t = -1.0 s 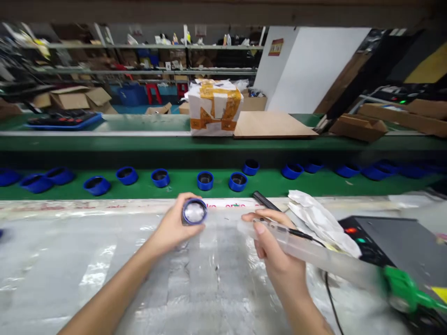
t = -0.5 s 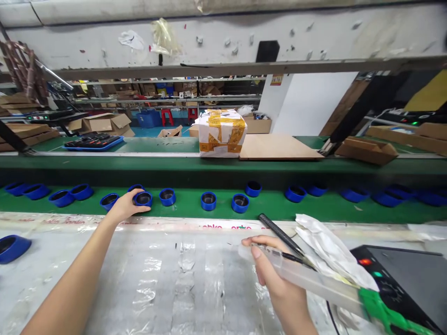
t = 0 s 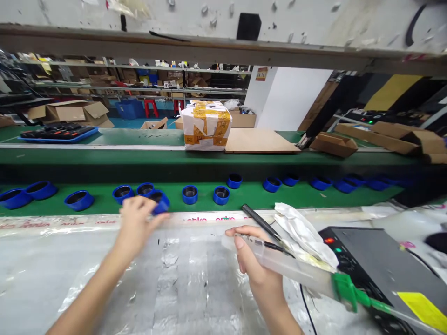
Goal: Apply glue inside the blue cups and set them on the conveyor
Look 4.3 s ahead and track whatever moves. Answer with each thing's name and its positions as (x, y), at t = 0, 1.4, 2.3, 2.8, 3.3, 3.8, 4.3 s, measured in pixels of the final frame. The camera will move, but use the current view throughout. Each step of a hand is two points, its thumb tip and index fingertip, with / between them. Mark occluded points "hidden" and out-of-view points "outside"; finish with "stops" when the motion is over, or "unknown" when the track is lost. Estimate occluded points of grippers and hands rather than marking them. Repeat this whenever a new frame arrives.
glue syringe with green cap: (297, 269) (285, 269) (291, 273) (285, 268) (283, 266) (279, 268) (271, 266)
blue cup: (158, 201) (204, 254) stops
left hand: (163, 213)/(155, 213) (206, 260)/(212, 239) (207, 261)/(212, 239) (208, 261)/(213, 240) (207, 262)/(213, 240) (205, 263)/(214, 241) (201, 264)/(214, 242)
right hand: (237, 236)/(235, 234) (229, 238)/(231, 238) (229, 243)/(230, 243) (226, 250)/(227, 252) (223, 253)/(225, 256) (219, 258)/(219, 259) (213, 257)/(216, 259)

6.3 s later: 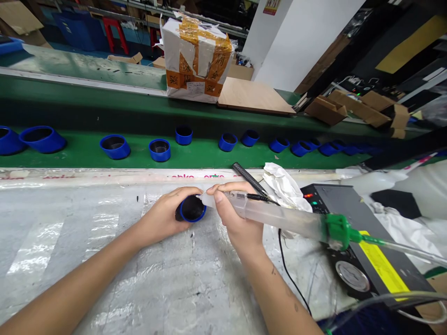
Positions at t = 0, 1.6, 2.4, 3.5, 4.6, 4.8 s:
glue syringe with green cap: (279, 216) (285, 212) (275, 225) (271, 233) (262, 225) (261, 226)
blue cup: (191, 208) outside stops
blue cup: (43, 140) outside (176, 217) (181, 217) (176, 218) (175, 218)
left hand: (194, 217)/(204, 195) (43, 152)/(7, 135) (183, 224)/(191, 197) (186, 224)/(191, 198) stops
right hand: (215, 192)/(219, 192) (240, 191)/(234, 189) (214, 200)/(215, 198) (210, 208)/(211, 209) (202, 219)/(203, 217) (200, 221)/(201, 220)

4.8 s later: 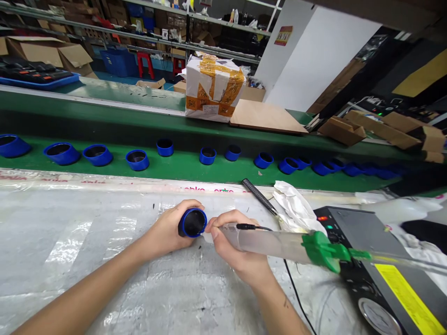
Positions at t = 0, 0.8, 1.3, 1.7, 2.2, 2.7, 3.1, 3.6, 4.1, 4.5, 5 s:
glue syringe with green cap: (269, 243) (265, 244) (263, 242) (264, 242) (269, 242) (274, 238) (277, 240) (291, 237) (287, 235) (285, 236) (284, 237)
blue cup: (193, 222) (195, 223) (197, 223) (199, 225) (200, 225) (202, 226) (201, 225) (174, 203) (66, 154) (44, 149) (44, 149)
blue cup: (138, 160) (138, 160) (138, 160) (138, 160) (138, 160) (138, 160) (138, 160) (138, 160) (138, 160) (101, 154) (201, 218)
left hand: (196, 235)/(202, 210) (195, 236)/(202, 210) (194, 235)/(202, 210) (195, 234)/(203, 209) (196, 234)/(202, 209) (194, 234)/(201, 208) (193, 235)/(201, 209) (184, 215)/(185, 190) (86, 158)/(73, 148) (128, 170)/(126, 172) (195, 231)/(203, 205)
right hand: (210, 232)/(210, 231) (203, 232)/(204, 232) (199, 227)/(203, 226) (201, 222)/(204, 220) (205, 216)/(209, 213) (213, 210)/(217, 208) (217, 210)/(221, 210) (231, 210)/(234, 206) (238, 208)/(235, 207) (237, 209)/(235, 208) (230, 207)/(234, 206)

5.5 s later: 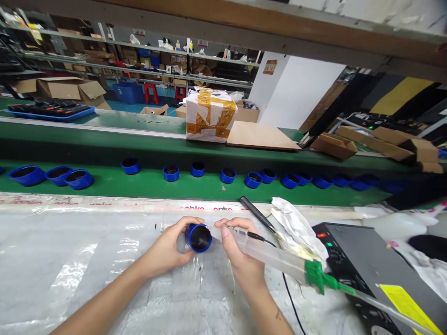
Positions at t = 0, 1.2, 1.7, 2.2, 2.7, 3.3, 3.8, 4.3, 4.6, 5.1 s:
glue syringe with green cap: (272, 256) (274, 257) (273, 254) (271, 254) (263, 255) (260, 258) (259, 260) (263, 262) (267, 261) (275, 260)
right hand: (223, 227)/(225, 227) (223, 232)/(224, 233) (222, 234)/(223, 239) (218, 238)/(219, 241) (212, 241)/(215, 244) (208, 242)/(210, 243) (207, 239)/(208, 240) (208, 236)/(211, 236) (212, 233)/(217, 232) (220, 227)/(225, 229)

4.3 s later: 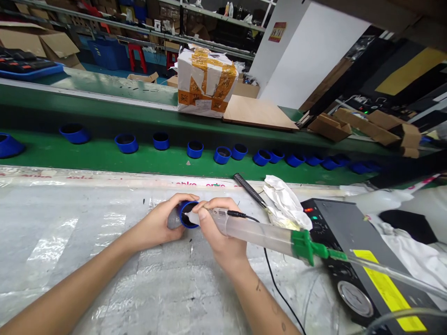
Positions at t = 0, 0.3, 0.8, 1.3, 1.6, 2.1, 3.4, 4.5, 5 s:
glue syringe with green cap: (255, 234) (259, 233) (267, 231) (274, 227) (288, 235) (269, 223) (257, 230) stops
blue cup: (189, 214) (190, 215) (193, 214) (198, 215) (150, 176) (31, 132) (39, 140) stops
blue cup: (126, 143) (126, 143) (126, 143) (126, 143) (126, 143) (126, 143) (185, 206) (191, 206) (186, 208)
left hand: (185, 226)/(197, 201) (185, 226)/(197, 201) (182, 226)/(197, 202) (181, 226)/(196, 201) (168, 199)/(167, 173) (108, 150)/(107, 146) (190, 221)/(192, 198) stops
right hand: (199, 210)/(203, 209) (204, 207)/(209, 206) (213, 201)/(218, 203) (219, 198)/(224, 199) (231, 199)/(236, 197) (230, 195)/(230, 196) (207, 204)/(212, 201) (208, 207)/(210, 208) (206, 211)/(208, 212)

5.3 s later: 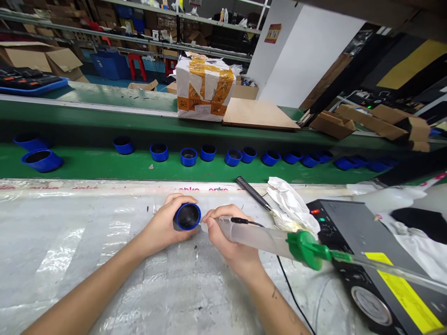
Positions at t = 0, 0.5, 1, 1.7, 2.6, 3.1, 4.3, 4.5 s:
glue syringe with green cap: (258, 237) (256, 238) (252, 235) (251, 236) (257, 234) (265, 232) (273, 227) (267, 227)
blue cup: (187, 217) (188, 217) (188, 217) (186, 218) (187, 218) (187, 217) (85, 162) (85, 162)
left hand: (195, 227)/(196, 204) (194, 228)/(196, 205) (191, 228)/(197, 205) (194, 229)/(197, 206) (194, 227)/(198, 204) (193, 226)/(197, 204) (81, 169)/(59, 153) (23, 202)/outside
right hand: (206, 220)/(208, 221) (202, 223)/(204, 224) (198, 222)/(200, 224) (195, 218)/(197, 217) (202, 209)/(207, 207) (210, 204)/(215, 204) (234, 202)/(236, 203) (233, 201)/(233, 203)

